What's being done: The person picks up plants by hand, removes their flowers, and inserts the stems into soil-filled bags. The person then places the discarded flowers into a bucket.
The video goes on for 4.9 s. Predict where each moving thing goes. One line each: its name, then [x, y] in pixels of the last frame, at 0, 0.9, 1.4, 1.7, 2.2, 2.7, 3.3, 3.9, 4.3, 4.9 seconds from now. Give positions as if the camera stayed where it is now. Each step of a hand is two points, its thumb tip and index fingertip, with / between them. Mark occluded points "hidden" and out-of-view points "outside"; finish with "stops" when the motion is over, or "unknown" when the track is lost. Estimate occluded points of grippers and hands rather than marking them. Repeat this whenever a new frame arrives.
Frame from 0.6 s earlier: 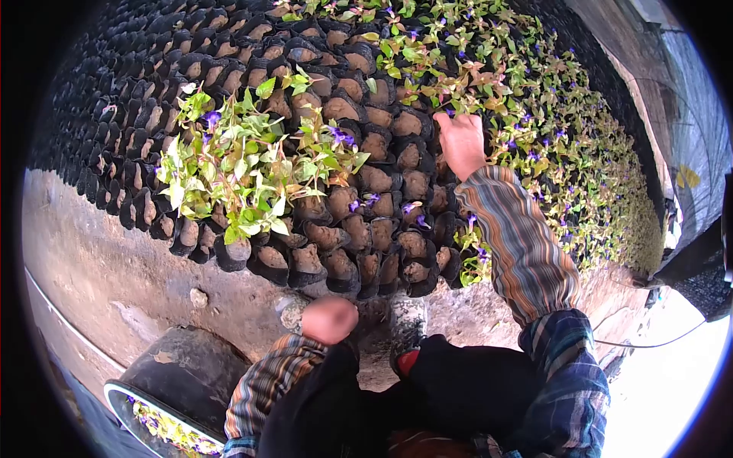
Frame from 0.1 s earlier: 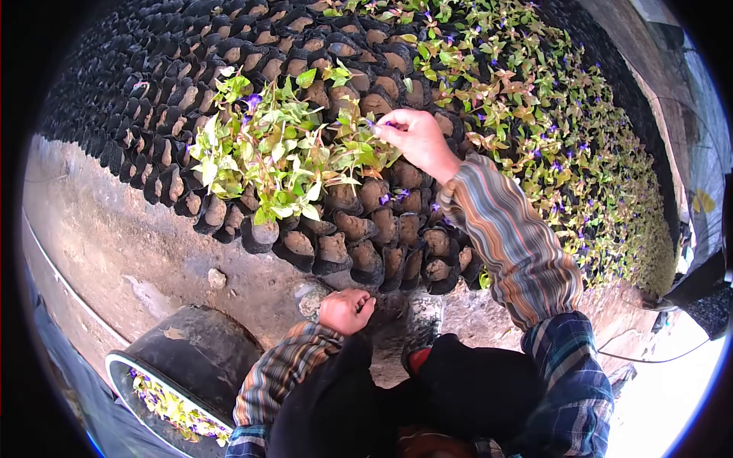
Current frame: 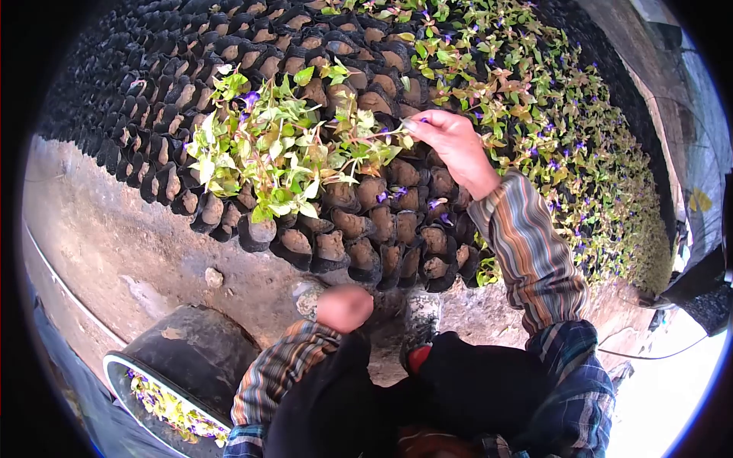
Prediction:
leafy cutting with purple flower: [386, 135] [442, 168] [457, 136] [450, 141] [453, 134] [456, 127] [457, 119] [450, 134] [447, 122] [460, 150]
leafy cutting with purple flower: hidden [379, 151] [379, 151] [379, 151] [379, 151] [379, 151] [379, 151] [379, 151] [379, 151] [369, 168]
right hand: [408, 126]/[404, 127] [437, 140]/[440, 134] [457, 120]/[453, 118] [447, 122]/[447, 124] [442, 114]/[439, 112] [463, 130]/[470, 134] [466, 120]/[469, 121] [453, 151]/[456, 152] [441, 146]/[443, 142] [387, 179]/[388, 176]

